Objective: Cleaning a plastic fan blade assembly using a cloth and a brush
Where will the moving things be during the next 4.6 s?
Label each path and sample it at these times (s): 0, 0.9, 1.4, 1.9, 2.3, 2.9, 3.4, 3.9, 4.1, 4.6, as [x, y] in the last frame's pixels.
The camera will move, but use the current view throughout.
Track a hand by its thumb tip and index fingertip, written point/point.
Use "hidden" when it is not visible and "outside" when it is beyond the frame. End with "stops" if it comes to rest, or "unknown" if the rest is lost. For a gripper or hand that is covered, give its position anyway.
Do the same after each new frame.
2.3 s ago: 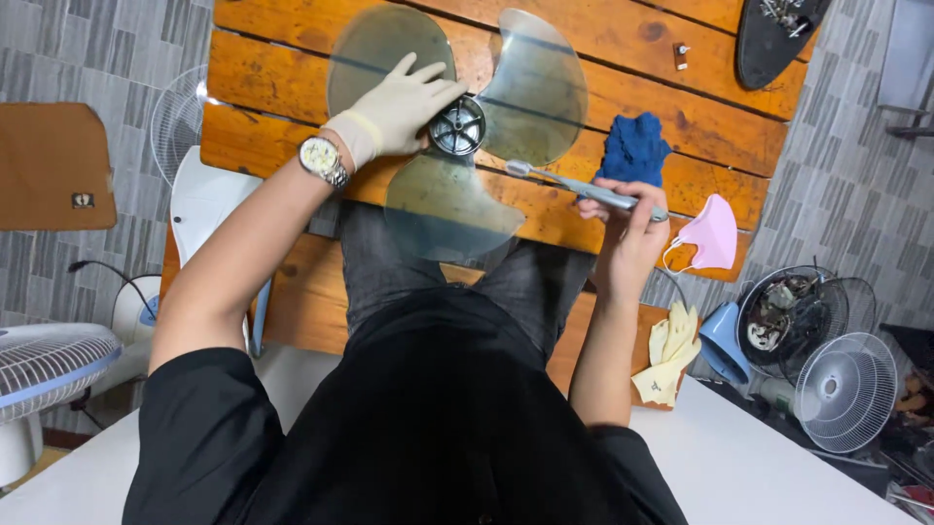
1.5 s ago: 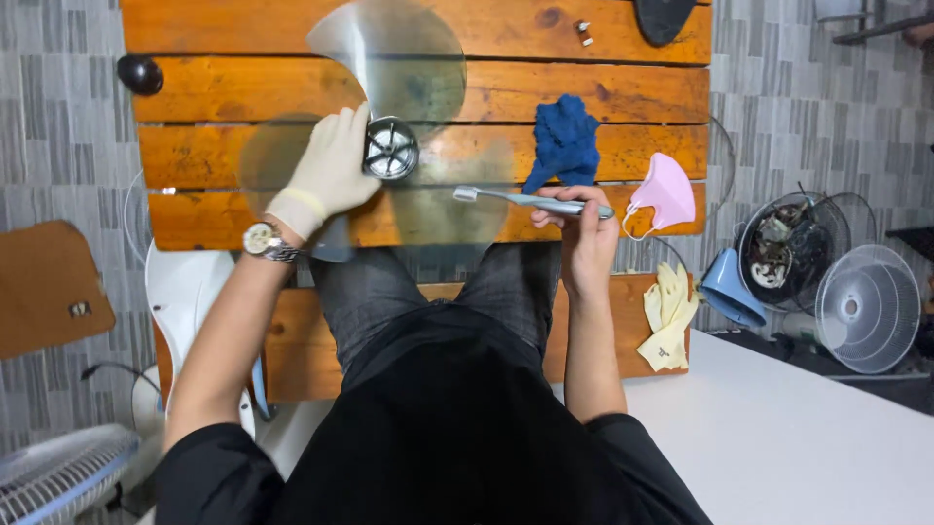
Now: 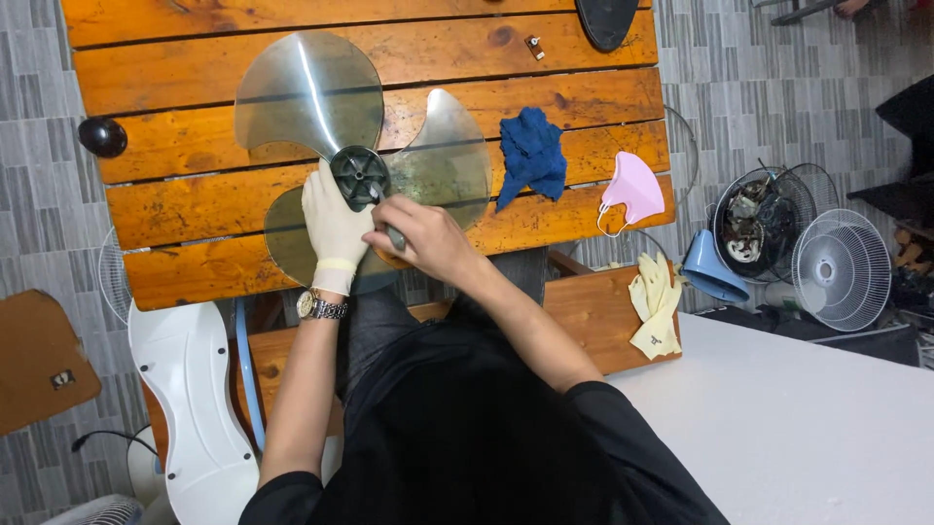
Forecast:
gray toothbrush: [387, 219] [392, 212] [395, 225] [396, 221] [391, 209] [397, 207] [390, 204] [382, 206] [394, 207] [394, 195]
right hand: [368, 236]/[377, 230] [374, 224]/[383, 224] [392, 241]/[385, 236] [396, 236]/[389, 218] [384, 220]/[383, 208] [402, 218]/[395, 208] [392, 216]/[386, 207] [376, 214]/[370, 207] [400, 215]/[394, 208] [396, 207]/[386, 197]

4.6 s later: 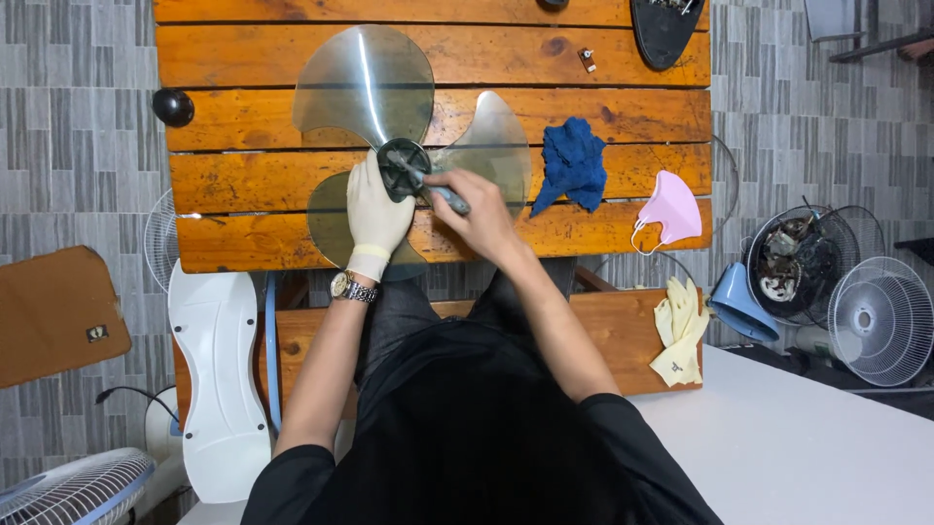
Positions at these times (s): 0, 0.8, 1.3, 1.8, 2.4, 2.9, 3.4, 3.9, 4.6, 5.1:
translucent three-blade fan propeller: [403, 168] [404, 168] [405, 169] [405, 168] [404, 169] [319, 178] [355, 203] [367, 209] [361, 215] [282, 212]
gray toothbrush: [433, 185] [429, 186] [430, 189] [435, 192] [491, 191] [579, 207] [431, 249] [457, 230] [477, 241] [656, 172]
left hand: [399, 195]/[375, 150] [402, 195]/[373, 150] [401, 196]/[374, 151] [403, 197]/[374, 151] [399, 201]/[373, 152] [355, 214]/[363, 172] [389, 252]/[409, 190] [400, 250]/[421, 198] [346, 261]/[374, 187] [304, 266]/[326, 184]
right hand: [435, 198]/[426, 187] [434, 200]/[425, 188] [439, 200]/[430, 191] [440, 200]/[435, 193] [521, 201]/[509, 196] [596, 239]/[609, 220] [481, 260]/[477, 253] [503, 238]/[501, 241] [523, 238]/[523, 241] [655, 190]/[661, 182]

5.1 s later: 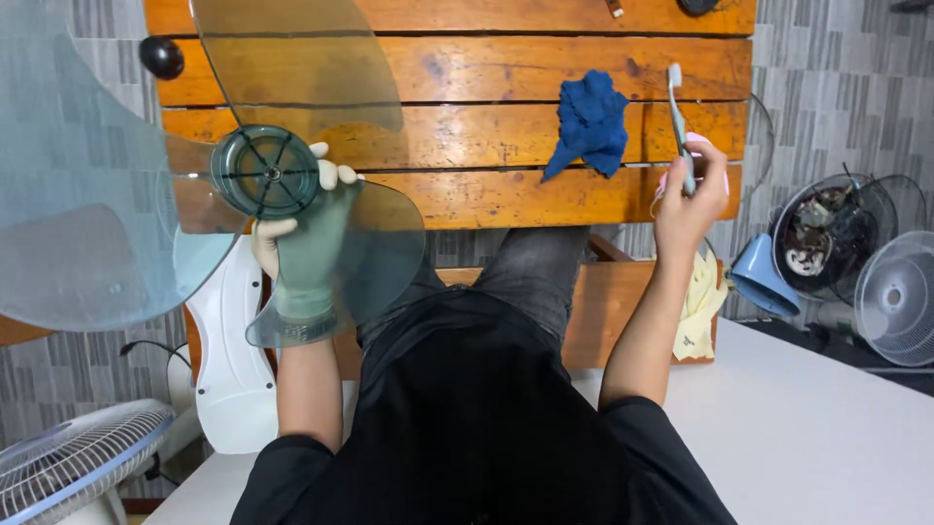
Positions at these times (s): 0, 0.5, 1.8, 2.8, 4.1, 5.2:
translucent three-blade fan propeller: [269, 172] [309, 152] [426, 108] [426, 108] [427, 122] [429, 123]
gray toothbrush: [682, 131] [663, 93] [645, 95] stops
blue cloth: [590, 125] [590, 125] [590, 125] [305, 91] [343, 165] [359, 140]
left hand: [293, 231]/[315, 141] [365, 167]/[358, 135] [503, 173]/[497, 135] [318, 117]/[318, 74] [372, 191]/[382, 163] [385, 167]/[390, 135]
right hand: [678, 152]/[686, 143] [664, 128]/[678, 123] [646, 137]/[660, 131] [507, 156]/[522, 139] [467, 136]/[480, 124] [469, 137]/[485, 127]

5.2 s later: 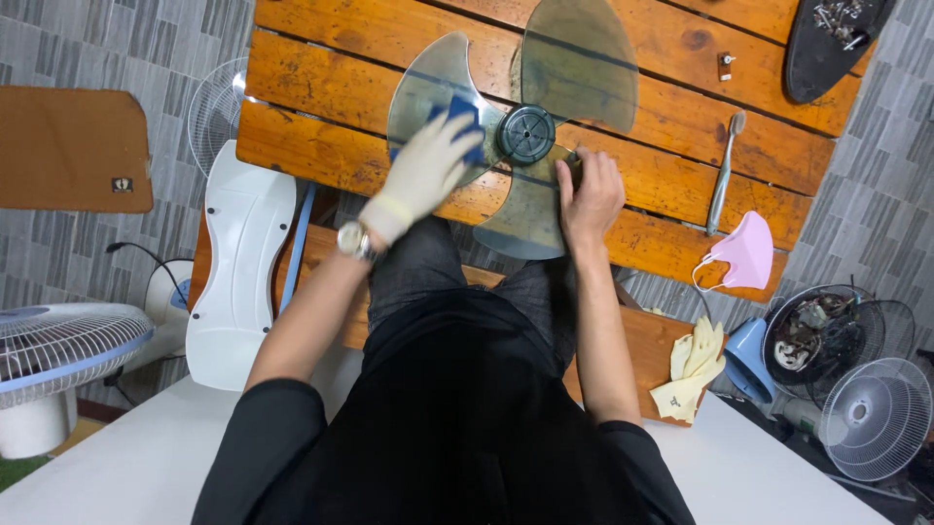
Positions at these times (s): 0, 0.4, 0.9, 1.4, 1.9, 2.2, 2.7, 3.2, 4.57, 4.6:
translucent three-blade fan propeller: [525, 134] [524, 138] [523, 143] [523, 145] [526, 142] [523, 149] [523, 147] [519, 153] stops
blue cloth: [455, 130] [440, 78] [436, 138] [455, 142] [479, 93] [441, 124] [430, 120] [422, 153] [390, 136] [384, 130]
left hand: [468, 162]/[483, 133] [454, 104]/[467, 71] [439, 168]/[460, 144] [454, 174]/[479, 149] [479, 124]/[497, 91] [446, 156]/[465, 126] [430, 148]/[448, 120] [428, 182]/[447, 148] [390, 170]/[402, 129] [382, 159]/[390, 114]

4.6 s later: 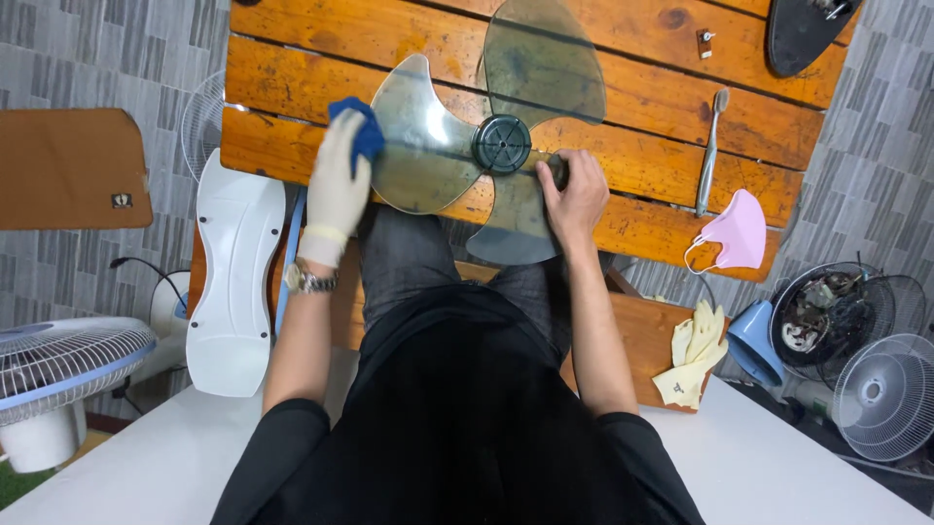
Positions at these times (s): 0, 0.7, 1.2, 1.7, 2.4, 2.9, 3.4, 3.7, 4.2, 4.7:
translucent three-blade fan propeller: [502, 144] [485, 164] [469, 172] [492, 155] [522, 122] [515, 127] [529, 132] [527, 135] [526, 140] [513, 142]
blue cloth: [359, 128] [374, 72] [320, 93] [396, 160] [392, 182] [382, 192] [347, 168] [403, 102] [444, 95] [516, 49]
left hand: [360, 158]/[364, 112] [338, 76]/[369, 38] [309, 112]/[312, 85] [347, 149]/[343, 130] [382, 172]/[370, 139] [370, 184]/[361, 152] [340, 162]/[326, 128] [401, 139]/[412, 89] [434, 120]/[466, 96] [510, 74]/[550, 57]
right hand: [536, 162]/[555, 158] [514, 198]/[531, 203] [498, 210]/[512, 206] [522, 190]/[536, 195] [535, 182]/[539, 177] [520, 139]/[501, 109] [531, 118]/[545, 103] [533, 121]/[546, 105] [525, 150]/[525, 125] [500, 171]/[518, 133]

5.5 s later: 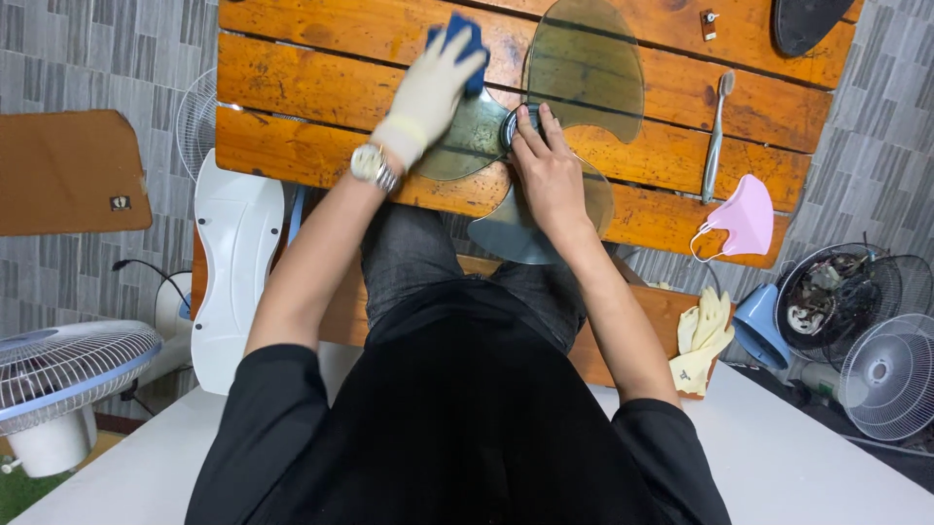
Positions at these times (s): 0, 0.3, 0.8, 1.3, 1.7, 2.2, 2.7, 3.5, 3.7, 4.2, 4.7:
blue cloth: [461, 54] [455, 62] [450, 173] [456, 50] [470, 173] [490, 121] [443, 94] [416, 79] [437, 41] [446, 174] [458, 50]
left hand: [461, 79]/[483, 59] [451, 91]/[477, 73] [442, 204]/[473, 185] [454, 75]/[478, 45] [452, 198]/[485, 183] [481, 142]/[507, 115] [439, 121]/[458, 90] [410, 108]/[426, 75] [440, 75]/[452, 38] [426, 202]/[456, 180] [454, 82]/[473, 52]

